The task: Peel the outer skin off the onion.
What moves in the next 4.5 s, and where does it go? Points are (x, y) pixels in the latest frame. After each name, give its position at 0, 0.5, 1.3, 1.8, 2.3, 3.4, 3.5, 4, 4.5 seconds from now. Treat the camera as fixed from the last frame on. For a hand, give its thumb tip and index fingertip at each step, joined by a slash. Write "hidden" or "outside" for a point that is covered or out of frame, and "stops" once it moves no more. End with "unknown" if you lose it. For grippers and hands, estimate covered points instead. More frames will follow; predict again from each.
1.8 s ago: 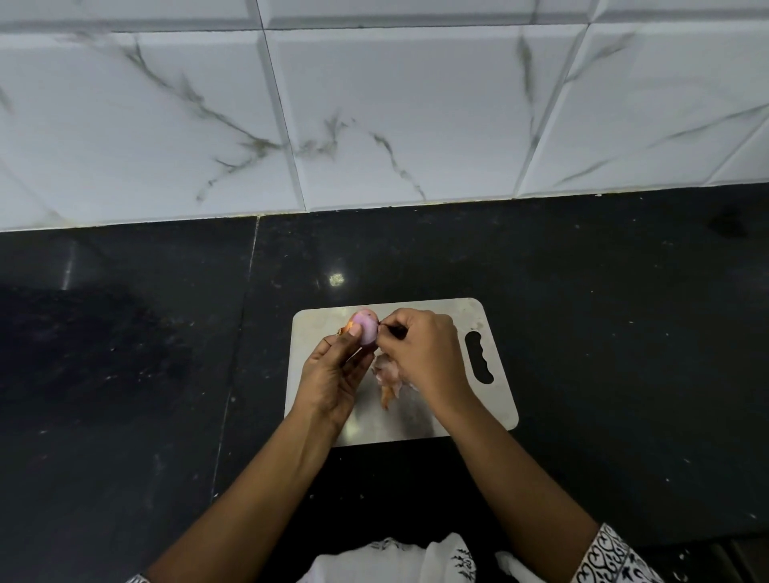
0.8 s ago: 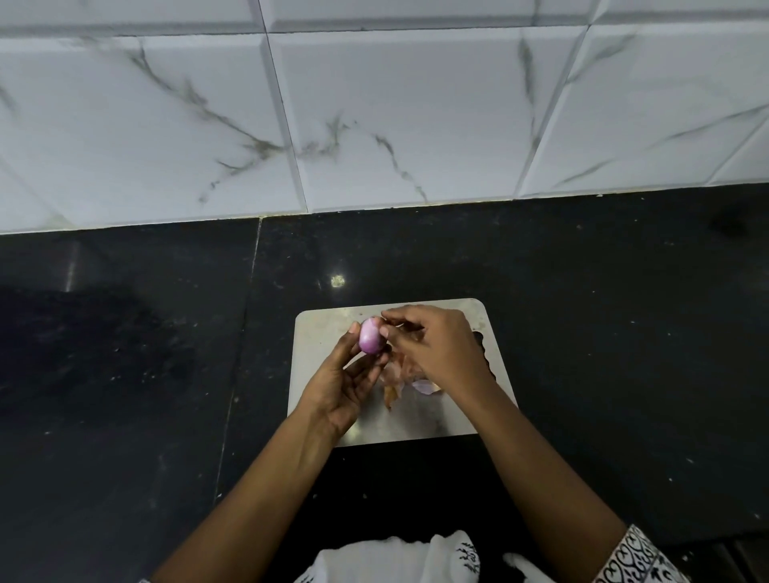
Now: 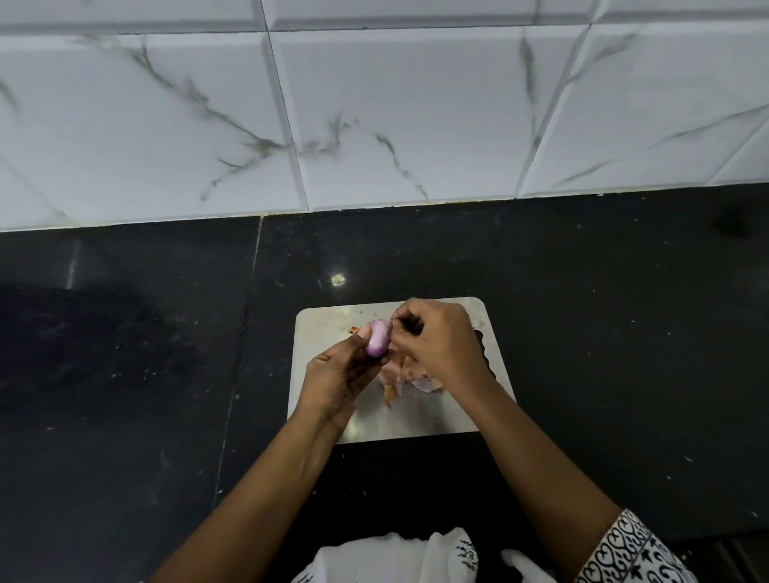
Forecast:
small red onion: (377, 338) (372, 340) (374, 345) (360, 338) (370, 341) (377, 345) (379, 347) (370, 356) (368, 342)
left hand: (368, 330)/(380, 331) (360, 336)/(374, 333) (368, 342)/(372, 330) (348, 335)/(375, 332) (358, 338)/(382, 334) (375, 359)/(393, 333) (376, 363)/(393, 337) (362, 357)/(386, 340) (356, 341)/(374, 336)
right hand: (392, 325)/(394, 326) (416, 320)/(410, 324) (386, 328)/(385, 328) (407, 332)/(399, 324) (382, 331)/(380, 317) (407, 315)/(405, 313) (409, 314)/(408, 313) (422, 300)/(423, 298) (388, 336)/(383, 317)

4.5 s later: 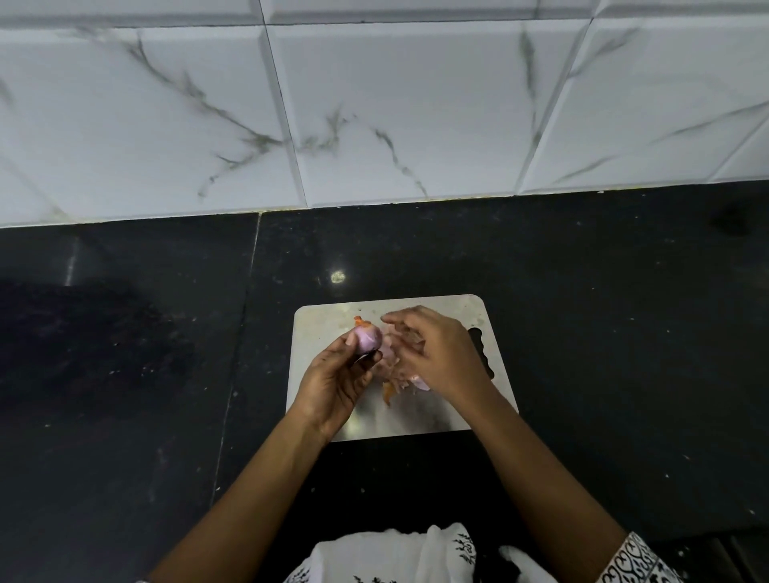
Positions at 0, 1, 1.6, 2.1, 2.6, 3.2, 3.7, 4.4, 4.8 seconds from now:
small red onion: (367, 339) (382, 342) (377, 343) (377, 343) (379, 336) (374, 340) (370, 335) stops
left hand: (354, 339)/(373, 334) (381, 362)/(390, 330) (382, 350)/(387, 323) (376, 354)/(375, 317) (375, 352)/(373, 314) (370, 335)/(382, 321) (349, 323)/(379, 328) (353, 319)/(382, 328) (358, 320)/(379, 329)
right hand: (387, 333)/(381, 314) (406, 296)/(407, 295) (366, 345)/(370, 313) (380, 320)/(381, 318) (397, 303)/(396, 306) (384, 310)/(390, 316) (398, 323)/(395, 311) (387, 328)/(383, 324) (389, 330)/(382, 324)

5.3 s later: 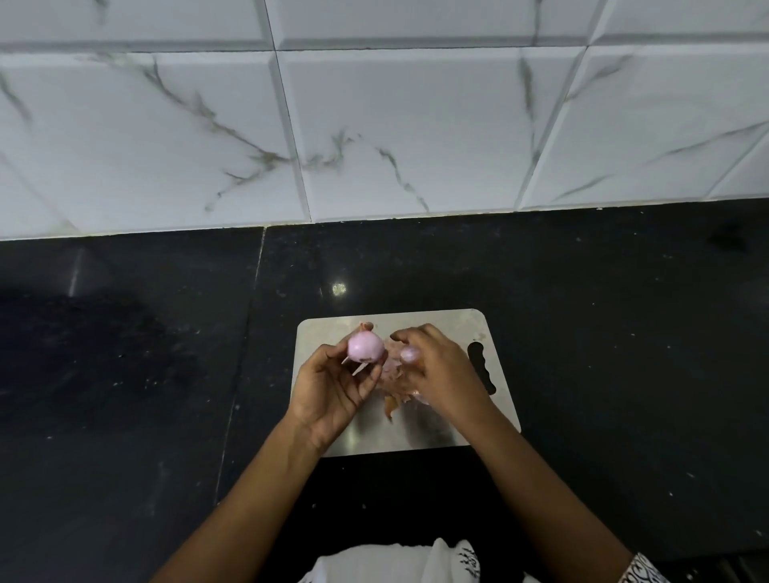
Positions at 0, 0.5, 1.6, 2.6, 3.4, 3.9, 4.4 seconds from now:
small red onion: (365, 347) (380, 355) (380, 341) (381, 353) (370, 350) (375, 352) (380, 356)
left hand: (350, 345)/(373, 330) (376, 362)/(376, 320) (367, 345)/(384, 335) (380, 335)/(399, 343) (358, 328)/(385, 352) (366, 330)/(396, 354) (370, 329)/(400, 360)
right hand: (398, 362)/(393, 332) (382, 339)/(384, 333) (401, 327)/(395, 333) (389, 339)/(389, 335) (421, 335)/(412, 327) (391, 344)/(377, 330) (390, 344)/(388, 336)

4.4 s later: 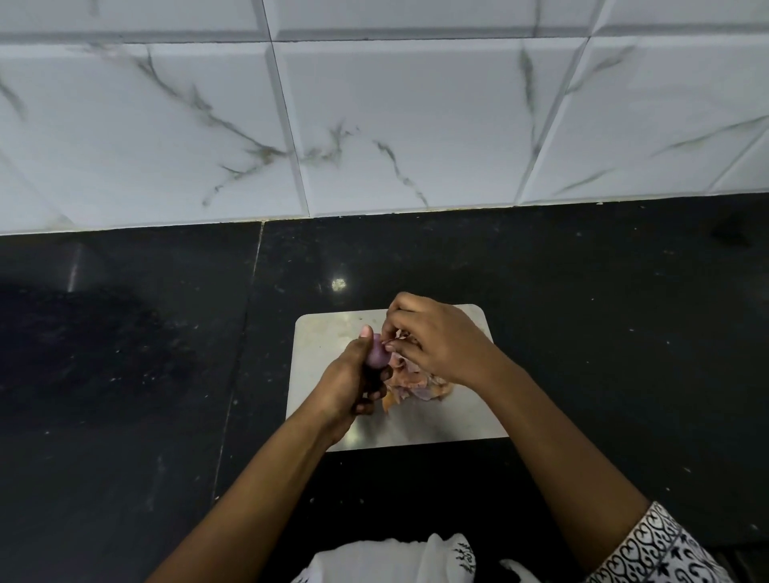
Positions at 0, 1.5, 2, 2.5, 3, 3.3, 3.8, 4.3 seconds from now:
small red onion: (377, 351) (378, 347) (379, 349) (379, 344) (380, 341) (372, 335) (371, 335) (376, 340)
left hand: (368, 325)/(397, 355) (369, 326)/(399, 348) (372, 325)/(390, 354) (375, 328)/(396, 332) (382, 339)/(390, 323) (378, 346)/(376, 315) (379, 345)/(378, 314) (378, 329)/(382, 320)
right hand: (387, 340)/(385, 331) (414, 351)/(395, 336) (394, 346)/(398, 337) (394, 333)/(383, 313) (394, 320)/(386, 315) (407, 303)/(396, 298) (392, 331)/(387, 322) (391, 329)/(392, 326)

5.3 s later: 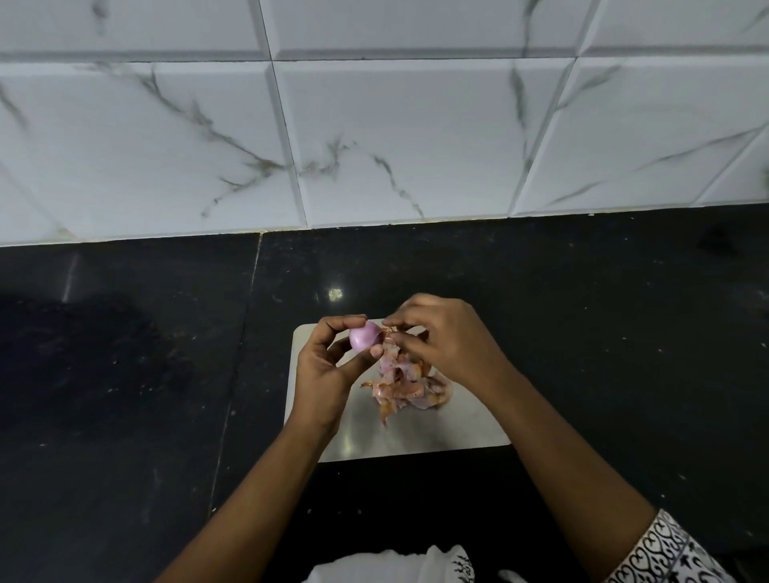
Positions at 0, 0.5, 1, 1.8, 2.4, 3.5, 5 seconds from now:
small red onion: (365, 337) (366, 345) (361, 335) (364, 336) (356, 321) (362, 326) (362, 340)
left hand: (381, 348)/(369, 323) (379, 350)/(371, 330) (371, 352)/(356, 341) (362, 328)/(371, 320) (370, 328)/(358, 299) (370, 322)/(358, 302) (384, 351)/(361, 314)
right hand: (388, 331)/(381, 314) (381, 356)/(385, 341) (383, 331)/(378, 334) (383, 331)/(376, 324) (379, 311)/(374, 304) (383, 313)/(374, 304) (413, 331)/(396, 303)

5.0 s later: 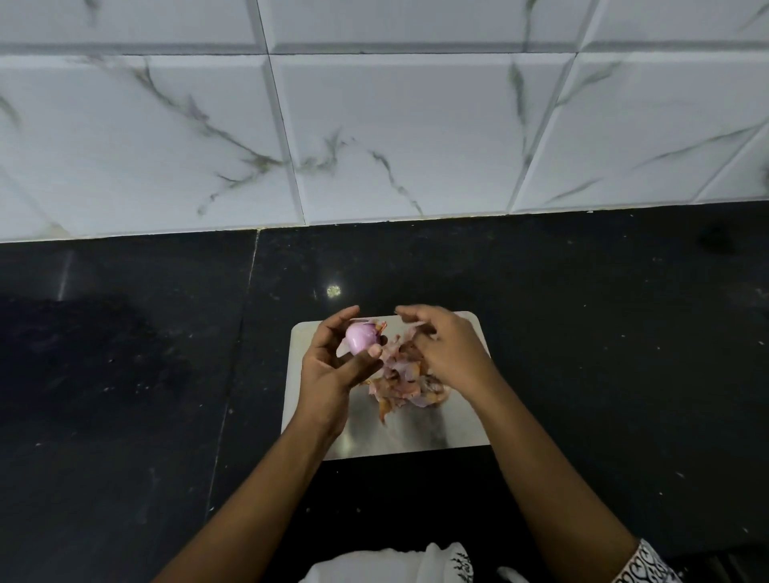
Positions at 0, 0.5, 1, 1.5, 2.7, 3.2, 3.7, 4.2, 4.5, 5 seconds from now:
small red onion: (362, 338) (370, 341) (359, 336) (363, 342) (372, 338) (370, 340) (376, 343) (372, 338) (377, 346) (382, 344)
left hand: (384, 350)/(360, 312) (392, 362)/(378, 322) (388, 352)/(363, 317) (379, 340)/(372, 327) (357, 317)/(393, 325) (356, 317)/(391, 332) (361, 318)/(388, 329) (376, 328)/(380, 321) (387, 361)/(387, 338) (368, 318)/(385, 338)
right hand: (412, 329)/(395, 301) (385, 323)/(381, 316) (414, 289)/(410, 291) (402, 323)/(392, 306) (386, 323)/(382, 328) (405, 332)/(401, 328) (389, 334)/(390, 327) (389, 335)/(396, 334) (395, 337)/(403, 352) (393, 336)/(397, 347)

